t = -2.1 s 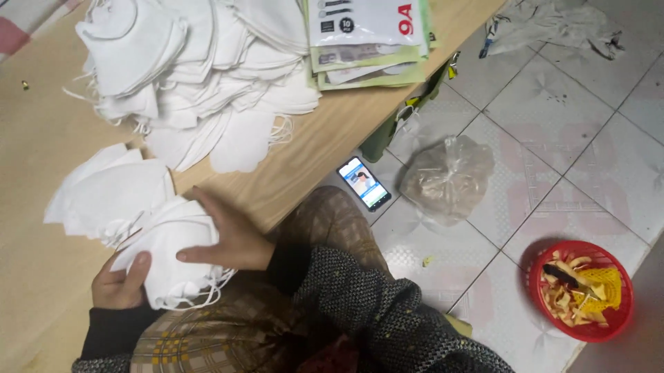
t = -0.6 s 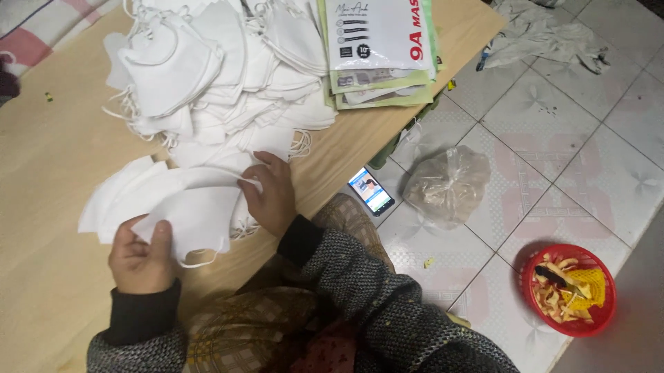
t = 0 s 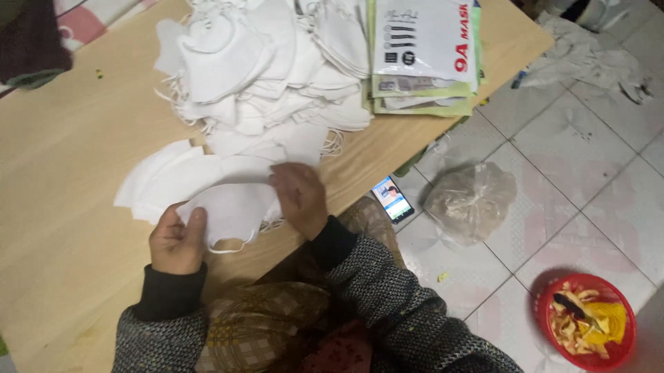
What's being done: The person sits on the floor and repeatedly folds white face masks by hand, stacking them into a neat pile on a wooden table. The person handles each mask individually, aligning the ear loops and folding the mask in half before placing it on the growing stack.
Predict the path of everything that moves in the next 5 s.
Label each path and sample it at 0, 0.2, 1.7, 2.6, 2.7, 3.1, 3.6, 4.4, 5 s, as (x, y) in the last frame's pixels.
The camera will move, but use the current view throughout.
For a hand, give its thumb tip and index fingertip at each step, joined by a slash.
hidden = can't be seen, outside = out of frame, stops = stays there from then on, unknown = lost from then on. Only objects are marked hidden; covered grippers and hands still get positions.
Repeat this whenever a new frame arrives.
stack of white face masks: (249, 192) (249, 192) (249, 196) (236, 205) (237, 205) (243, 202) (239, 209) (246, 207) (238, 211)
white face mask: (230, 211) (232, 213) (244, 214) (235, 206) (236, 206) hidden hidden hidden hidden
white face mask: hidden hidden hidden (162, 188) (161, 190) (236, 218) (239, 212) hidden hidden
white face mask: hidden hidden hidden hidden hidden (168, 188) (168, 188) (224, 223) (238, 214)
left hand: (198, 210)/(199, 203) (203, 210)/(203, 206) (220, 202)/(225, 193) (150, 200)/(143, 195) (114, 209)/(105, 205) (196, 204)/(192, 202) (160, 212)/(136, 203) (186, 207)/(178, 205) (171, 198)/(145, 188)
right hand: (275, 176)/(273, 169) (257, 200)/(260, 178) (265, 176)/(255, 189) (247, 192)/(248, 191) (251, 194)/(249, 189) (269, 169)/(251, 188) (250, 197)/(251, 191) (272, 175)/(255, 178) (253, 198)/(249, 192)

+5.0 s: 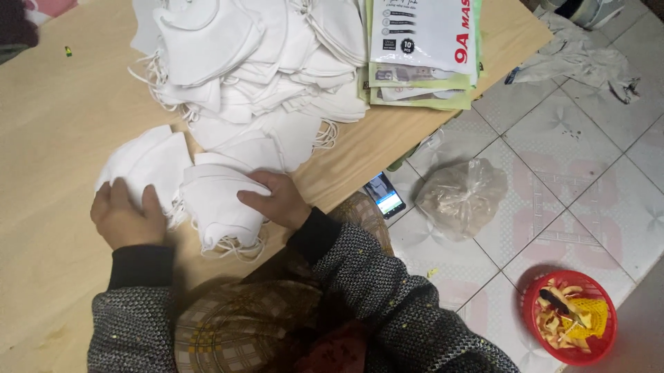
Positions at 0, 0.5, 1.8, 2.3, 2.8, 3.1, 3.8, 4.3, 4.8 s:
white face mask: (154, 169) (151, 170) (217, 213) (219, 213) (232, 211) hidden hidden hidden hidden
white face mask: hidden hidden (134, 173) (138, 174) (140, 188) (228, 214) (221, 216) (223, 213) hidden
white face mask: hidden hidden hidden hidden hidden (134, 182) (134, 182) (130, 186) (214, 215)
left hand: (148, 190)/(119, 178) (144, 194)/(121, 188) (189, 197)/(184, 186) (140, 194)/(101, 182) (99, 206)/(81, 206) (195, 205)/(192, 203) (112, 198)/(108, 222) (74, 191)/(72, 186) (170, 192)/(167, 189)
right hand: (238, 192)/(234, 185) (239, 192)/(235, 183) (229, 191)/(232, 186) (230, 195)/(232, 183) (243, 187)/(239, 185) (253, 175)/(238, 178) (241, 198)/(237, 185) (242, 199)/(237, 183) (245, 185)/(240, 185)

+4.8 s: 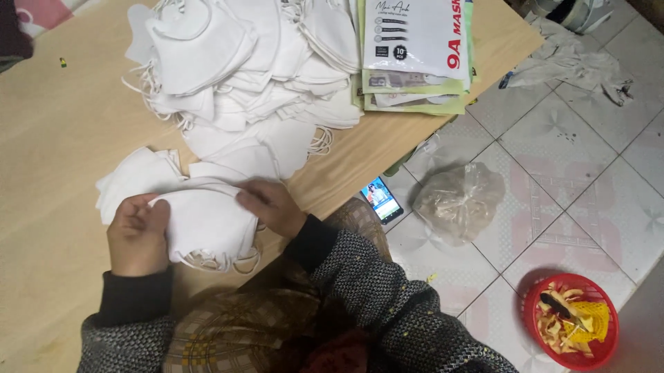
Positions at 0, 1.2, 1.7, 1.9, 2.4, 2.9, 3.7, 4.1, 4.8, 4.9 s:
white face mask: (205, 225) (211, 223) (228, 219) hidden hidden hidden hidden hidden hidden hidden
white face mask: (137, 179) (139, 193) (136, 215) (215, 217) (218, 219) (218, 218) (230, 224) hidden hidden hidden
white face mask: hidden hidden hidden (138, 185) (138, 185) (137, 189) (171, 206) (197, 225) (214, 223) (215, 224)
left hand: (163, 202)/(159, 200) (116, 218)/(103, 217) (84, 220)/(71, 221) (178, 206)/(175, 204) (91, 207)/(52, 203) (101, 212)/(97, 215) (126, 209)/(113, 206) (149, 214)/(140, 209) (167, 208)/(164, 204) (176, 209)/(170, 204)
right hand: (238, 194)/(232, 194) (232, 207)/(230, 194) (240, 192)/(234, 191) (251, 182)/(263, 202) (234, 206)/(228, 187) (235, 205)/(230, 185) (239, 193)/(233, 195) (243, 190)/(231, 190) (250, 184)/(230, 183) (241, 193)/(232, 192)

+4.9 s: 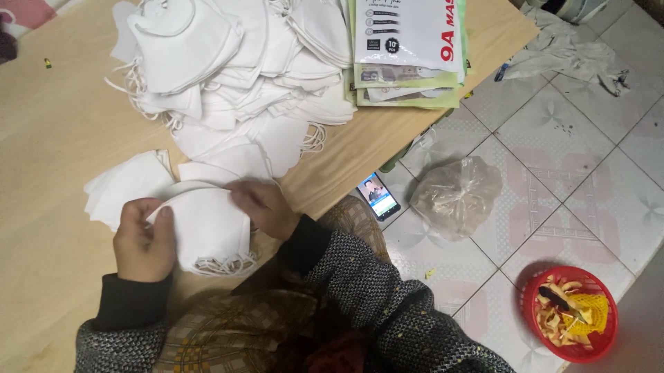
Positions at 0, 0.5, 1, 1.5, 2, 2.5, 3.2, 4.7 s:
white face mask: (204, 226) (206, 229) (204, 228) (211, 227) (221, 226) hidden hidden hidden
white face mask: (128, 183) (128, 183) (128, 183) (114, 189) (140, 248) (211, 220) (208, 221) hidden
white face mask: hidden hidden hidden hidden (133, 185) (133, 185) (123, 190) (198, 232)
left hand: (165, 211)/(159, 207) (115, 203)/(83, 198) (107, 212)/(99, 206) (86, 214)/(86, 211) (102, 227)/(93, 219) (105, 209)/(73, 201) (90, 217)/(84, 213) (97, 208)/(80, 205)
right hand: (232, 194)/(223, 192) (224, 209)/(221, 190) (222, 208)/(220, 187) (225, 210)/(223, 190) (233, 195)/(226, 194) (226, 209)/(223, 188) stops

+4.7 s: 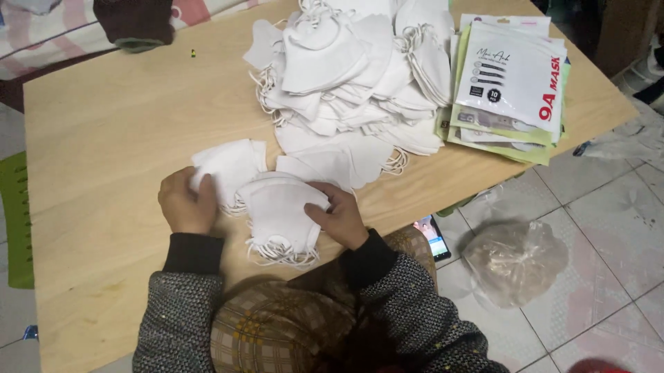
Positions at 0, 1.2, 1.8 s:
stack of white face masks: (283, 216) (311, 198) (312, 196)
white face mask: (227, 169) (310, 195) (312, 194)
left hand: (205, 175)/(193, 168) (279, 177)/(282, 170) (283, 174)/(282, 166)
right hand: (309, 206)/(309, 184) (348, 185)/(343, 179) (336, 183)/(340, 165)

